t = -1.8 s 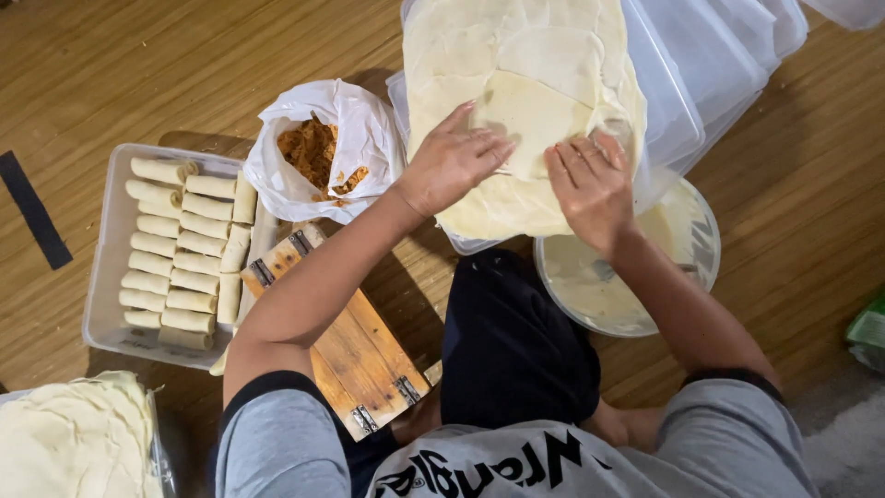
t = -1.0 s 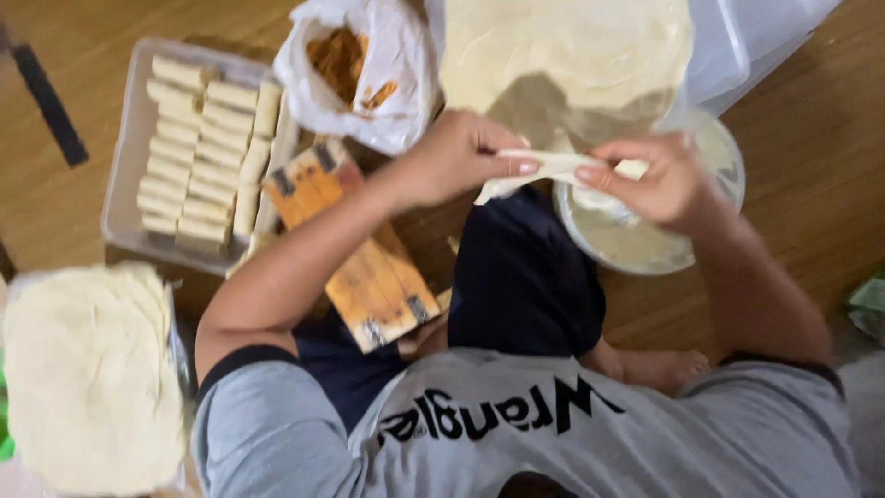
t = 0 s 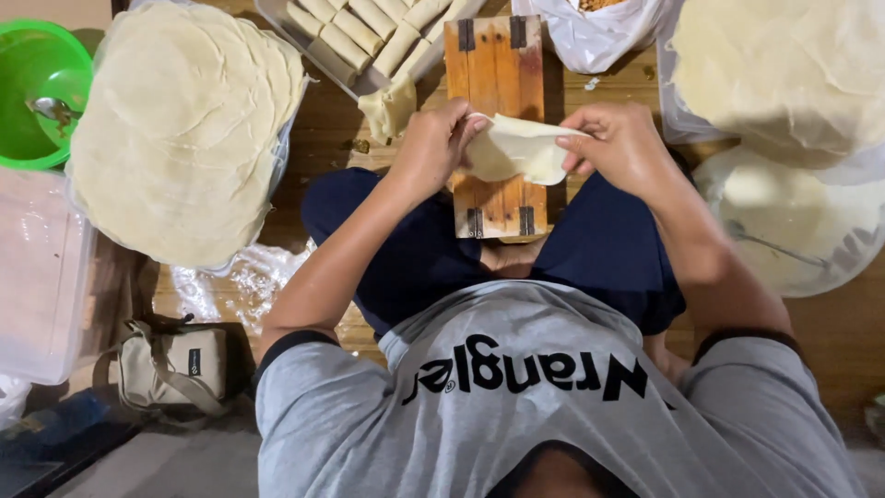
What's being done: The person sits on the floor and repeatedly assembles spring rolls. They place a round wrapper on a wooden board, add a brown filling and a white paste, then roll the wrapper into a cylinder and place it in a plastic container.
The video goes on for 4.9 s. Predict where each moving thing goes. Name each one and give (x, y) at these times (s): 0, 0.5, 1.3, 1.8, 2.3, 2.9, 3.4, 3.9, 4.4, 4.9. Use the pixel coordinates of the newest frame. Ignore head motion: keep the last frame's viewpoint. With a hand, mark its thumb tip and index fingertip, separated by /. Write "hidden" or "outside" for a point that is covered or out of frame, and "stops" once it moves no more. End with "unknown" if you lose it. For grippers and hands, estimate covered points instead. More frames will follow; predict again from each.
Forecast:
round wrapper made into a spring roll: (516, 148) (498, 63) (497, 136) (522, 176) (520, 137) (506, 54) (488, 119) (492, 131) (486, 135) (486, 135)
left hand: (489, 124)/(475, 137) (459, 77)/(453, 83) (463, 130)/(464, 129) (484, 128)/(501, 136) (476, 150)/(477, 136) (455, 62)/(457, 32) (452, 157)/(465, 140) (458, 192)/(463, 149) (443, 165)/(442, 147) (439, 164)/(439, 149)
right hand: (566, 142)/(561, 137) (542, 84)/(532, 68) (506, 115)/(502, 118) (559, 130)/(548, 149) (576, 138)/(561, 103) (545, 49)/(536, 36) (524, 153)/(514, 138) (526, 200)/(527, 145) outside outside

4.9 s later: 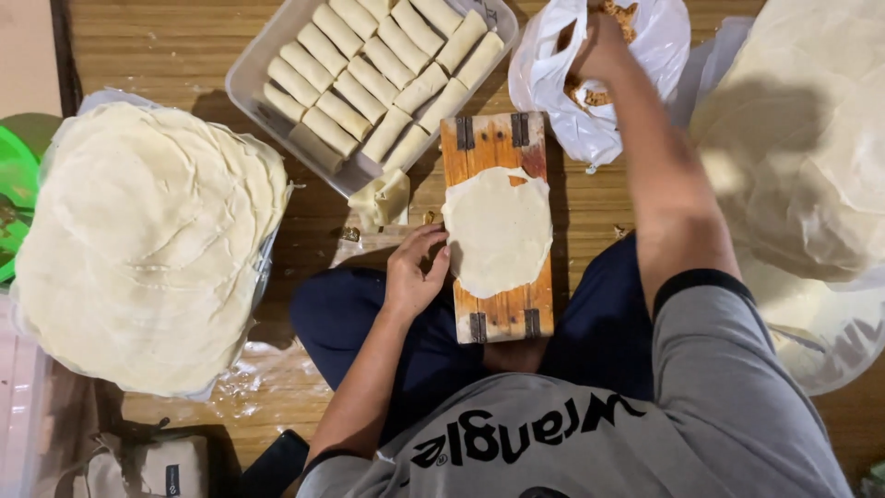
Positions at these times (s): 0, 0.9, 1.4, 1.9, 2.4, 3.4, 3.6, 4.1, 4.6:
metal spoon for white paste: (788, 333) (788, 333) (788, 333) (788, 333) (788, 333) (788, 333) (747, 300) (726, 303) (734, 292)
left hand: (445, 252)/(444, 236) (449, 254)/(446, 243) (464, 250)/(462, 239) (474, 256)/(480, 236) (467, 258)/(468, 241) (490, 250)/(486, 246) (491, 249)/(483, 248) (489, 248)/(484, 246) (482, 247)/(484, 248)
right hand: (563, 49)/(579, 42) (496, 241)/(488, 234) (499, 240)/(494, 236) (495, 256)/(489, 225) (491, 254)/(485, 234) (779, 289)/(777, 287) (770, 310)/(771, 308) (732, 318)/(725, 314) (726, 306)/(723, 297)

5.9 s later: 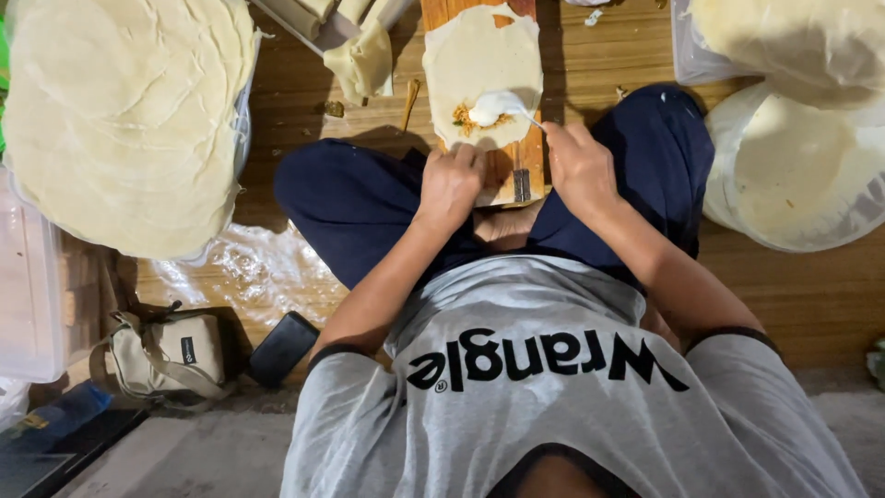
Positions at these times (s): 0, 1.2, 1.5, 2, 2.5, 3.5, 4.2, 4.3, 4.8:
metal spoon for white paste: (514, 112) (755, 213) (769, 200) (765, 229) stops
left hand: (478, 156)/(483, 155) (482, 162)/(479, 157) (488, 165)/(483, 165) (479, 154)/(481, 154) (452, 147)/(450, 141) (462, 145)/(462, 115) (506, 146)/(509, 119) (507, 137)/(515, 122) (502, 132)/(496, 120)
right hand: (550, 139)/(541, 128) (782, 236)/(782, 238) (785, 237)/(798, 235) (529, 164)/(548, 143) (511, 131)/(510, 134) (508, 117)/(523, 115) (535, 104)/(542, 82) (536, 135)/(544, 111) (514, 185)/(533, 151)

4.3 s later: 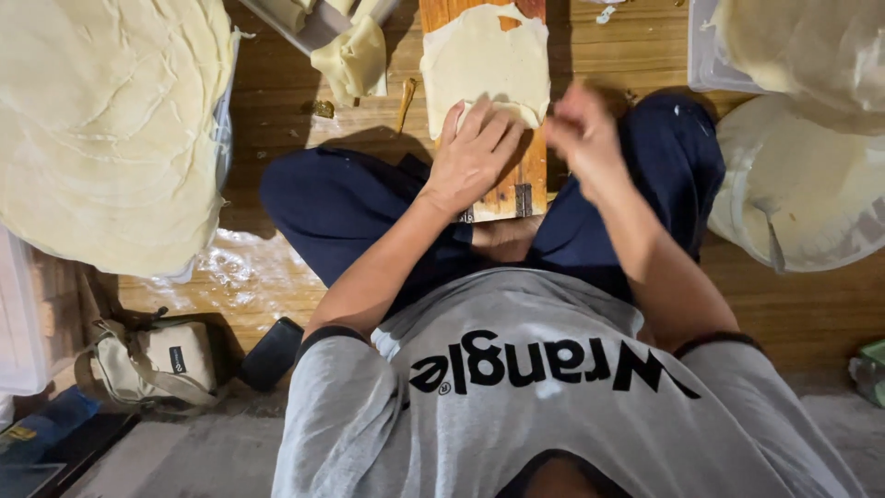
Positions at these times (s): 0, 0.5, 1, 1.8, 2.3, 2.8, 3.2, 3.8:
round wrapper made into a spring roll: (485, 72) (472, 68) (459, 72) (442, 87) (432, 82) (446, 90) (438, 89) (447, 82)
hinged wooden board: (487, 91) (481, 89) (475, 91) (470, 93) (468, 93) (485, 101) stops
left hand: (512, 136)/(520, 120) (506, 129)/(501, 117) (498, 130)/(491, 85) (432, 151)/(398, 126) (412, 143)/(410, 142) (456, 152)/(445, 145) (463, 145)/(439, 113) (475, 146)/(437, 102)
right hand: (540, 133)/(549, 107) (516, 185)/(537, 150) (507, 189)/(536, 134) (465, 119)/(463, 115) (424, 136)/(426, 140) (433, 76)/(431, 27) (439, 58)/(434, 45) outside

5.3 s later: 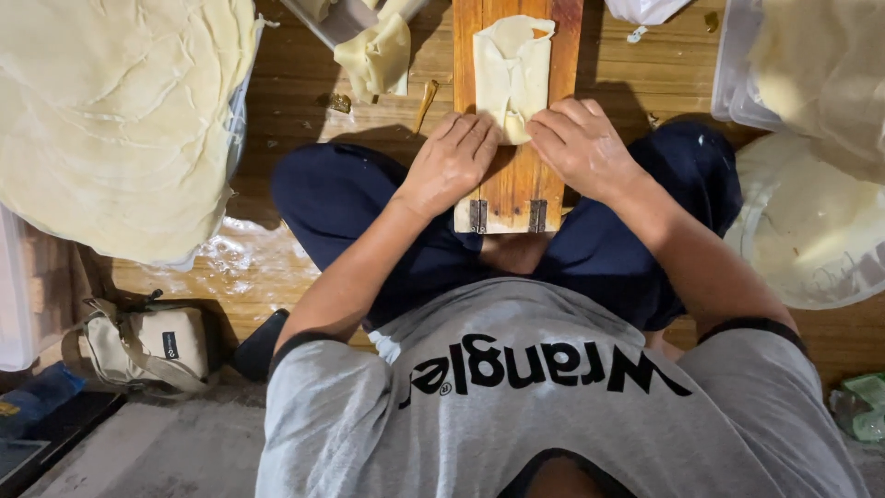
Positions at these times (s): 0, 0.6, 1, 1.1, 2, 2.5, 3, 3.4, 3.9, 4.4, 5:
round wrapper made into a spring roll: (512, 83) (521, 70) (523, 69) (524, 71) (530, 32) (523, 25) (502, 90) (499, 92) (499, 67) (527, 69) (465, 102)
left hand: (496, 135)/(499, 129) (503, 105)/(523, 88) (508, 113)/(506, 84) (509, 94)/(501, 82) (507, 17)/outside (510, 57)/(509, 7) (490, 88)/(474, 62) (506, 128)/(487, 54) (499, 61)/outside (482, 123)/(474, 103) (477, 136)/(465, 134)
right hand: (525, 137)/(530, 131) (556, 95)/(542, 95) (543, 111)/(539, 91) (548, 99)/(545, 83) (553, 26)/(546, 6) (534, 55)/(534, 11) (524, 94)/(550, 76) (486, 136)/(528, 59) (499, 76)/(497, 59) (545, 61)/(535, 42) (486, 82)/(487, 69)

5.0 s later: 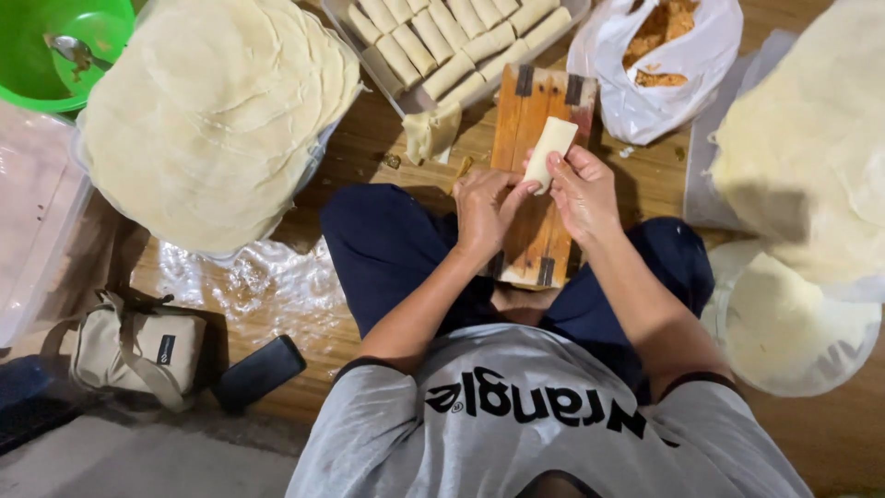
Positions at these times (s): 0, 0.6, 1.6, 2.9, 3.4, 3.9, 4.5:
round wrapper made into a spring roll: (549, 155) outside outside outside stops
thin round pale wrapper: (207, 72) (207, 72) (207, 72) (222, 68) (229, 50) (218, 67) (198, 192)
left hand: (534, 191)/(525, 188) (442, 115)/(434, 94) (435, 102)/(431, 90) (398, 146)/(395, 148) (197, 48)/(184, 20) (172, 114)/(160, 109) (96, 222)/(80, 211)
right hand: (550, 153)/(548, 146) outside outside (220, 25)/(207, 19) (198, 85)/(189, 83) (254, 80)/(211, 54) (211, 180)/(181, 174)

